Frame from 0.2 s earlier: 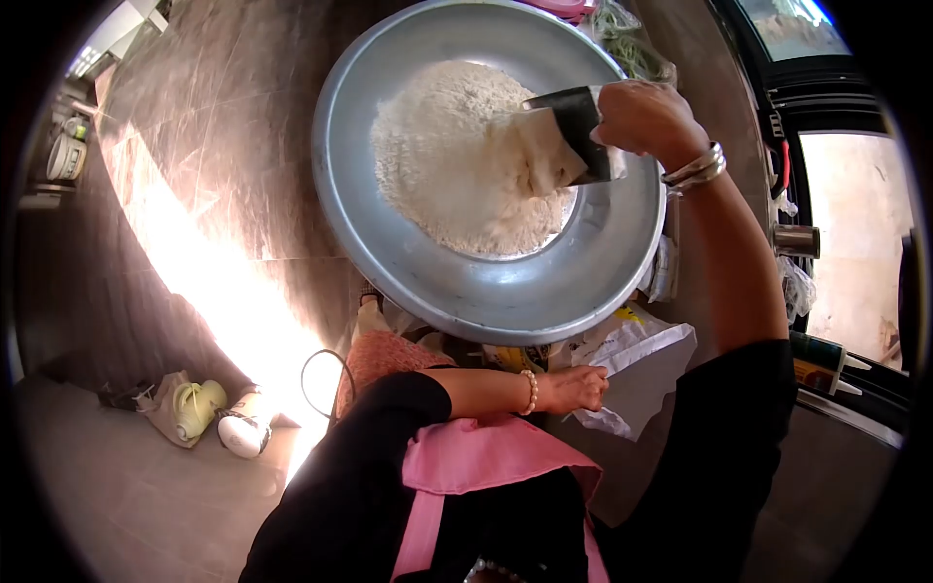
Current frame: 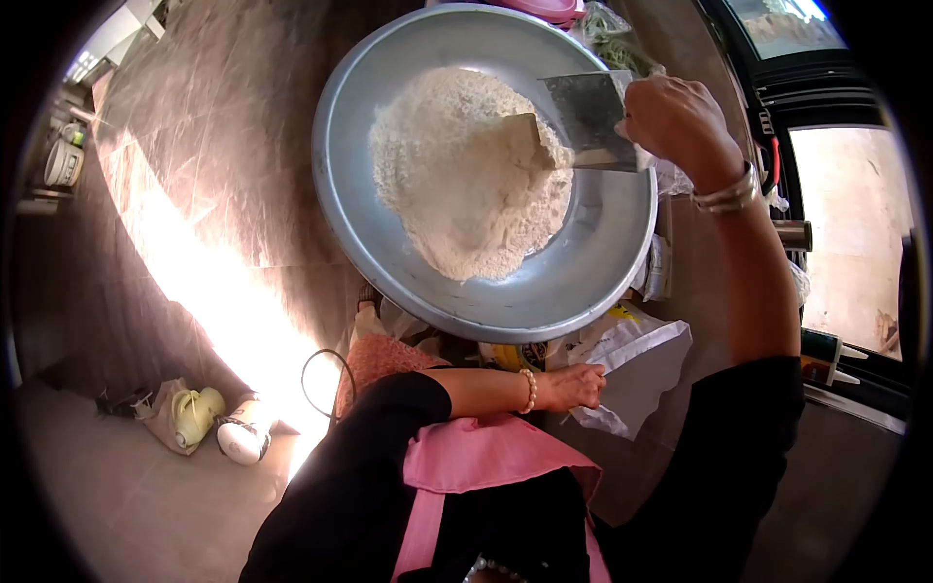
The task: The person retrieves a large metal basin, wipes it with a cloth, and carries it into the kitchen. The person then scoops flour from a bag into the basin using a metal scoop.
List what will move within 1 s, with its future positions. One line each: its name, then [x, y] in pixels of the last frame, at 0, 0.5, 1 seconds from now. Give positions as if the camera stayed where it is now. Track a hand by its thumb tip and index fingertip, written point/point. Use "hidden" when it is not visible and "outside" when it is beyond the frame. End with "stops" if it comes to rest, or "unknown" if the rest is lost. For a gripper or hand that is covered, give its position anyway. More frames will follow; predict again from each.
metal flour scoop: [593, 121] [612, 146] [534, 136]
right hand: [632, 128]/[643, 122] [669, 181]/[674, 188] [580, 162]/[580, 170]

